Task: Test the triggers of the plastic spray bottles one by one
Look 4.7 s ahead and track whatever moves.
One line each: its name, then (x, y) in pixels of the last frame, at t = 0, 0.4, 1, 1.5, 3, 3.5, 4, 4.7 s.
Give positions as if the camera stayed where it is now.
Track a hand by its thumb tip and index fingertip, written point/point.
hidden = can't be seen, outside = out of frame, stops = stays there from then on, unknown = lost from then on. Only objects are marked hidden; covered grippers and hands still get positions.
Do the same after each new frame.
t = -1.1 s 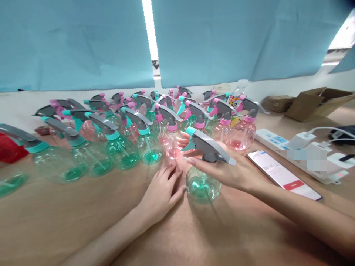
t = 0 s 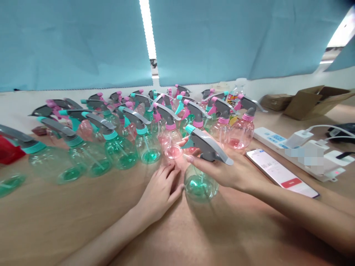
green spray bottle with grey and teal trigger: (201, 177) (203, 179) (203, 178) (199, 183) hidden (5, 181) stops
left hand: (182, 184)/(183, 171) (181, 183)/(183, 172) (179, 183)/(184, 171) (191, 200)/(187, 170) unknown
right hand: (188, 158)/(185, 145) (194, 163)/(192, 152) (189, 156)/(190, 150) (185, 161)/(184, 154) outside outside (36, 239)/(9, 249) (17, 187)/(15, 182)

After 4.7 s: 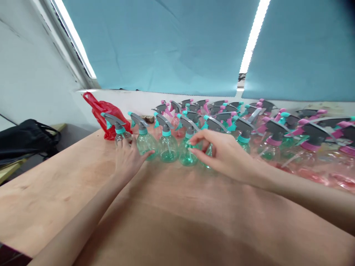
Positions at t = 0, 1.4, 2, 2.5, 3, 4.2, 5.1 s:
green spray bottle with grey and teal trigger: (168, 144) (189, 187) (286, 210) (284, 197) (298, 202) hidden (299, 195)
left hand: (152, 149)/(138, 135) (202, 209)/(193, 174) (329, 255)/(293, 185) (316, 231)/(288, 188) (301, 239)/(277, 181) (252, 194)/(252, 182) (251, 194)/(250, 182)
right hand: (194, 151)/(192, 147) (193, 178)/(198, 170) (327, 216)/(302, 187) (307, 181)/(294, 172) (318, 188)/(352, 197) unknown

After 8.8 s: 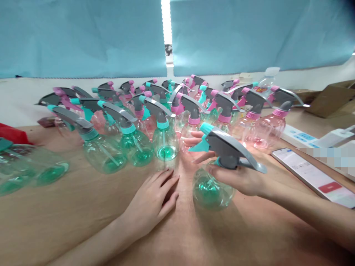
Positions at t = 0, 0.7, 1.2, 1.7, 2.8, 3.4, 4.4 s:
right hand: (211, 168)/(183, 135) (210, 166)/(185, 131) (212, 167)/(200, 160) unknown

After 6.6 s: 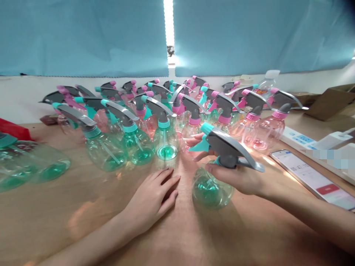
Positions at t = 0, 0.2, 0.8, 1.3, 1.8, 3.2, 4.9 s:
green spray bottle with grey and teal trigger: (213, 181) (213, 181) (213, 181) (214, 183) hidden (173, 205) (75, 152)
green spray bottle with grey and teal trigger: (105, 147) (105, 147) (105, 147) (105, 147) (105, 147) (105, 147) (98, 156)
left hand: (175, 191)/(181, 178) (175, 190)/(181, 178) (175, 191)/(181, 178) (174, 190)/(181, 179) (174, 191)/(181, 181) (173, 241)/(162, 197) (69, 168)/(39, 142)
right hand: (207, 163)/(183, 137) (208, 163)/(182, 138) (209, 167)/(187, 139) (216, 167)/(231, 167) unknown

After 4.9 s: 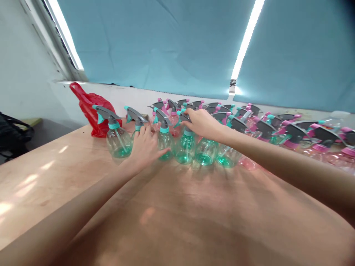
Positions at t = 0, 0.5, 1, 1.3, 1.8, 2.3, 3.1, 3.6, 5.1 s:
green spray bottle with grey and teal trigger: (186, 144) (186, 145) (205, 180) (238, 197) (291, 198) (299, 187) (292, 184) (291, 181) (298, 184)
left hand: (169, 147)/(161, 126) (167, 151)/(160, 134) (219, 202)/(204, 165) (260, 222)/(241, 181) (329, 230)/(303, 183) (278, 205)/(268, 177) (265, 198)/(263, 177) (263, 197)/(263, 176) (265, 196)/(260, 178)
right hand: (184, 121)/(186, 115) (184, 122)/(185, 118) (210, 148)/(209, 145) (277, 188)/(254, 161) (328, 180)/(308, 151) (311, 158)/(292, 150) (302, 152)/(290, 153) (298, 152)/(284, 146) (307, 158)/(288, 144)

